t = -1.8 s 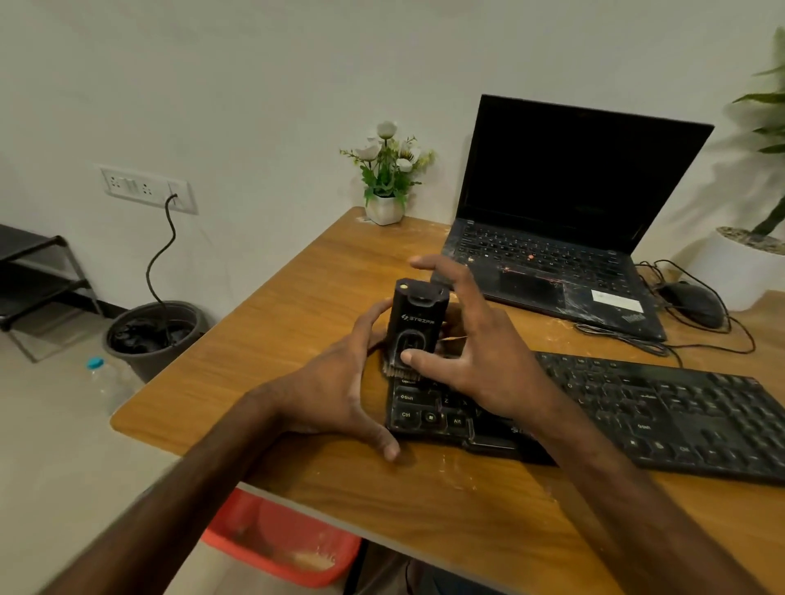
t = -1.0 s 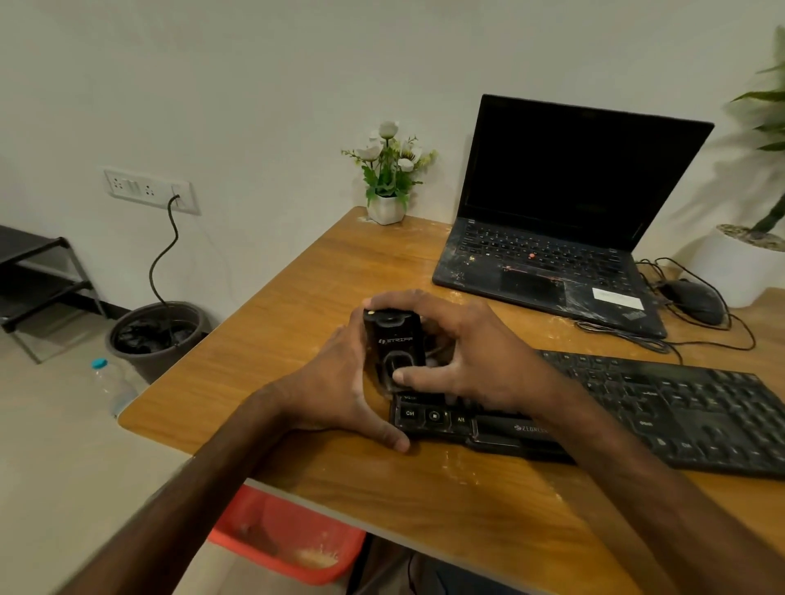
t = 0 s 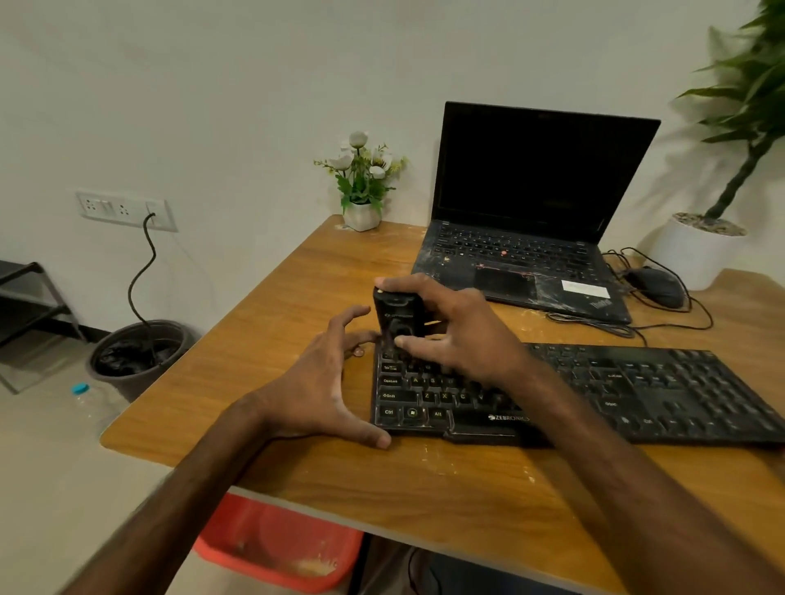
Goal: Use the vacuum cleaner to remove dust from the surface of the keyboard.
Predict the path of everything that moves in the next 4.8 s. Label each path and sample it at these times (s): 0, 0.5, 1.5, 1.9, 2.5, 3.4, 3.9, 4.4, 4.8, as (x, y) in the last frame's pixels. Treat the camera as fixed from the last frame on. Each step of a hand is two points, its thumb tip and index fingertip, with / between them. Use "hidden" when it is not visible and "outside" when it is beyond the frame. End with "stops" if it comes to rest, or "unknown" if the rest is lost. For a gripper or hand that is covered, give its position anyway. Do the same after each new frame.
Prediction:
small black handheld vacuum cleaner: (400, 320) (392, 341) (403, 316) (398, 393) (469, 349) (536, 332) (548, 339) (501, 341) (473, 320)
left hand: (391, 440)/(375, 299) (396, 442)/(382, 312) (391, 450)/(381, 311) (392, 446)/(381, 312) (391, 450)/(386, 321) stops
right hand: (399, 338)/(385, 274) (391, 358)/(376, 293) (398, 331)/(388, 274) (396, 409)/(379, 337) (458, 366)/(460, 296) (523, 346)/(544, 306) (531, 360)/(563, 308) (490, 360)/(516, 305) (465, 341)/(473, 282)

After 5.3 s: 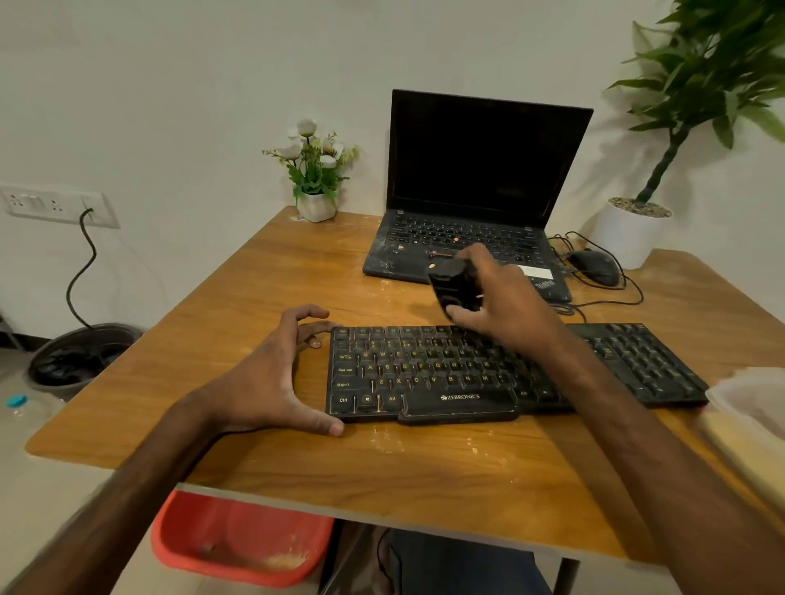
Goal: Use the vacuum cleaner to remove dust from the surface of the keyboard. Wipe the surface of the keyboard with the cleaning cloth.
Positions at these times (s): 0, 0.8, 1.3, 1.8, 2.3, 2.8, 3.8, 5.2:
small black handheld vacuum cleaner: (456, 287) (394, 283) (448, 302) (463, 368) (363, 383) (518, 319) (631, 372) outside
left hand: (336, 433)/(333, 308) (341, 432)/(334, 309) (338, 431)/(328, 306) (338, 435)/(330, 310) (335, 435)/(330, 310) (333, 441)/(332, 311) (369, 380)/(353, 303) outside
right hand: (444, 311)/(452, 258) (390, 308)/(395, 248) (445, 324)/(442, 267) (461, 391)/(465, 325) (349, 408)/(363, 336) (497, 328)/(524, 281) (623, 367)/(667, 348) outside

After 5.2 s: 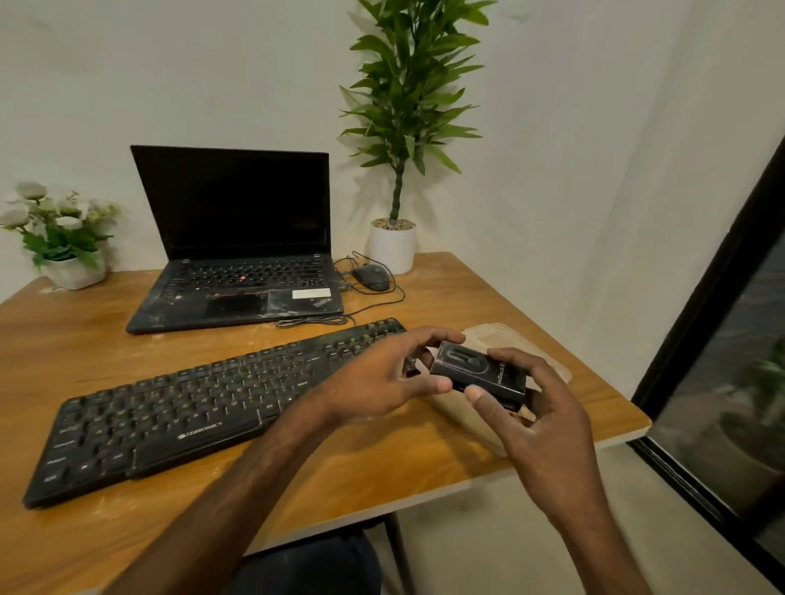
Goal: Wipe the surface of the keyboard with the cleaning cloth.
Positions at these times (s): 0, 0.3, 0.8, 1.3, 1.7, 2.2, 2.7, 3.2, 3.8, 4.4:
small black handheld vacuum cleaner: (478, 374) (460, 386) (429, 421) (415, 433) stops
black wired keyboard: (233, 399) (233, 399) (233, 399) (233, 399) (235, 396) (190, 423) (136, 450) (125, 432) (114, 441) (115, 446)
yellow cleaning cloth: (472, 420) (472, 420) (472, 420) (472, 420) (452, 383) (450, 356) (390, 344) (306, 370) (267, 378) hidden
left hand: (451, 380)/(463, 334) (430, 392)/(444, 350) (404, 424)/(428, 382) (406, 403)/(418, 361) (367, 385)/(334, 314) (313, 432)/(298, 332) (281, 473)/(265, 343) (293, 471)/(238, 338) (291, 476)/(236, 342) (293, 460)/(239, 344)
right hand: (473, 395)/(492, 352) (449, 402)/(469, 364) (414, 447)/(444, 413) (443, 395)/(456, 375) (452, 386)/(459, 358) (445, 372)/(451, 356) (374, 317)/(370, 321) (300, 368)/(288, 353) (268, 376)/(247, 368) (232, 380)/(241, 370)

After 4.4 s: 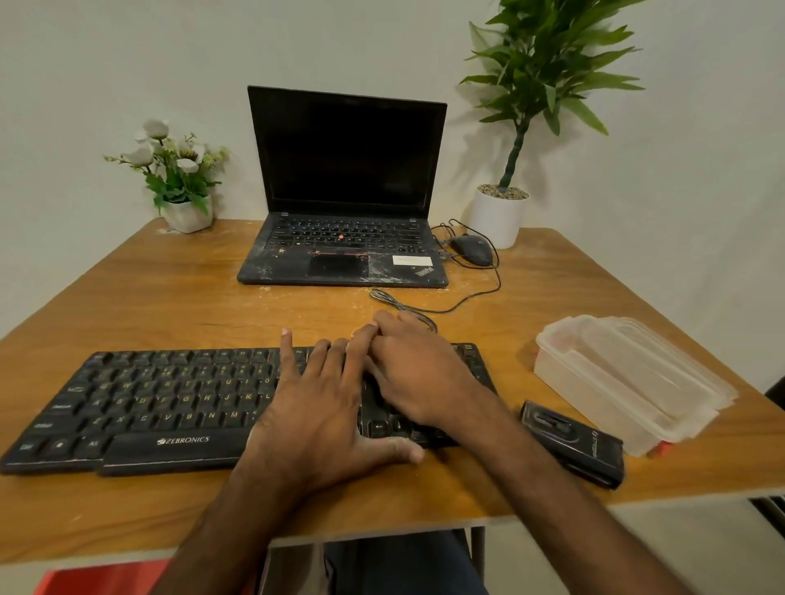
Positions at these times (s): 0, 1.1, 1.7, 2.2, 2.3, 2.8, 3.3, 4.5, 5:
black wired keyboard: (260, 406) (248, 405) (255, 408) (263, 398) (264, 398) (259, 399) (260, 395) (283, 396) (280, 401)
yellow cleaning cloth: hidden (383, 355) (415, 364) (432, 366) (431, 375) (411, 377) (404, 393) (445, 353) (435, 365)
left hand: (427, 448)/(369, 311) (424, 438)/(365, 311) (422, 443)/(365, 315) (428, 433)/(375, 310) (425, 435)/(374, 311) (426, 434)/(373, 313) (426, 439)/(373, 312) (473, 435)/(431, 305) (461, 462)/(422, 318)
right hand: (356, 348)/(359, 337) (394, 368)/(384, 332) (405, 383)/(409, 341) (421, 378)/(426, 351) (416, 394)/(415, 358) (394, 366)/(392, 356) (376, 399)/(369, 396) (429, 350)/(427, 334) (417, 355)/(410, 339)

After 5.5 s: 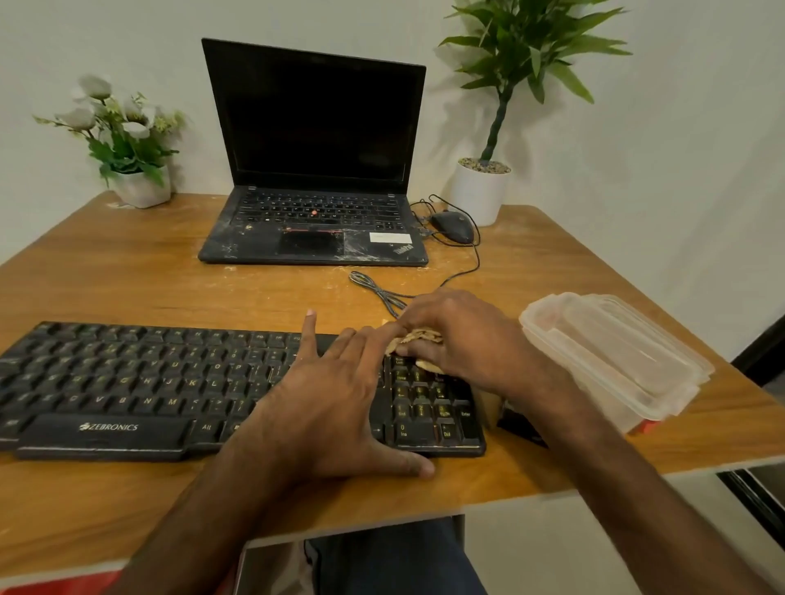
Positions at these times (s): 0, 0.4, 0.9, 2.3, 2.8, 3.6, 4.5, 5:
black wired keyboard: (233, 390) (230, 390) (227, 391) (221, 391) (220, 391) (209, 397) (205, 403) (206, 403)
yellow cleaning cloth: (420, 345) (419, 340) (440, 339) (432, 354) (422, 357) (434, 401) (426, 350) (439, 358)
left hand: (436, 466)/(405, 311) (434, 467)/(406, 312) (432, 469)/(405, 315) (429, 461)/(397, 318) (428, 462)/(388, 316) (425, 454)/(379, 319) stops
right hand: (394, 347)/(387, 330) (392, 349)/(387, 332) (421, 347)/(412, 331) (416, 351)/(412, 330) (421, 348)/(424, 329) (429, 389)/(437, 351) (425, 330)/(431, 315) (441, 337)/(440, 319)

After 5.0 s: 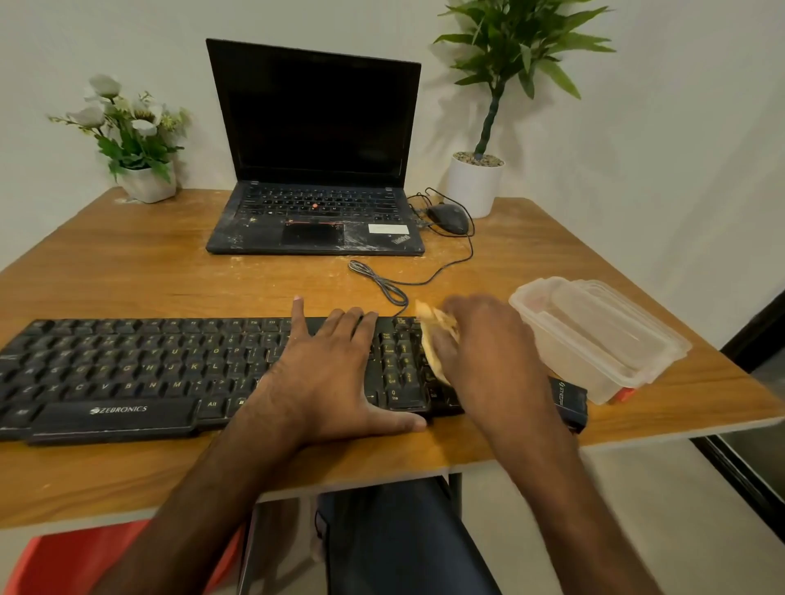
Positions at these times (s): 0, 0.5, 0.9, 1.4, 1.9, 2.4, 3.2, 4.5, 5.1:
yellow cleaning cloth: (434, 334) (446, 409) (425, 354) (412, 320) (413, 321) (442, 334) (400, 323) (406, 368) (388, 379)
right hand: (435, 314)/(435, 299) (432, 377)/(428, 355) (420, 337)/(420, 324) (418, 306)/(419, 297) (418, 305)/(422, 293) (441, 316)/(445, 300) (395, 320)/(403, 304) (394, 365)/(395, 339) (381, 377)/(376, 346)

